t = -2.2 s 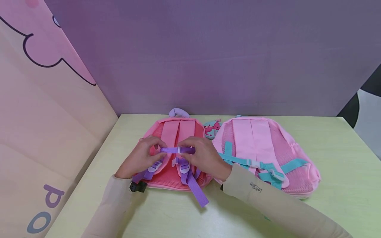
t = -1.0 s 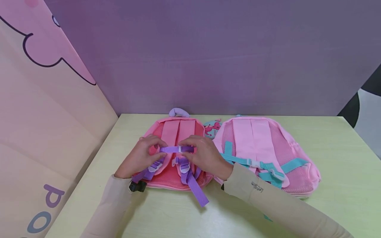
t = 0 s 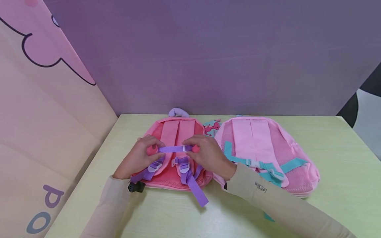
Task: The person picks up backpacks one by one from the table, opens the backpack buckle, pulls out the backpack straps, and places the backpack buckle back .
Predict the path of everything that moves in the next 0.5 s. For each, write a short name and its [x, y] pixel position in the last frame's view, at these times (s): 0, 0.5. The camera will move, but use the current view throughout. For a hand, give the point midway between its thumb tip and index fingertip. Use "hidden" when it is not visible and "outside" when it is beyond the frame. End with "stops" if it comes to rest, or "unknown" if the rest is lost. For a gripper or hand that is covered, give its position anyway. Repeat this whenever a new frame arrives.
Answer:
purple chest strap with buckle: [175, 149] [185, 158]
right hand: [193, 148] [208, 151]

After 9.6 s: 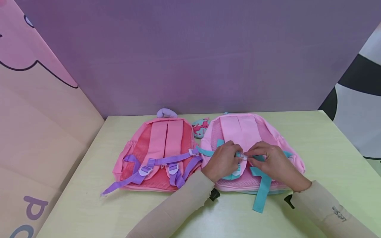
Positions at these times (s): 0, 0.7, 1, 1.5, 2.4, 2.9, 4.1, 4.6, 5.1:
right hand: [253, 158] [256, 158] [257, 159] [252, 153] [250, 155] [247, 158] [246, 160] stops

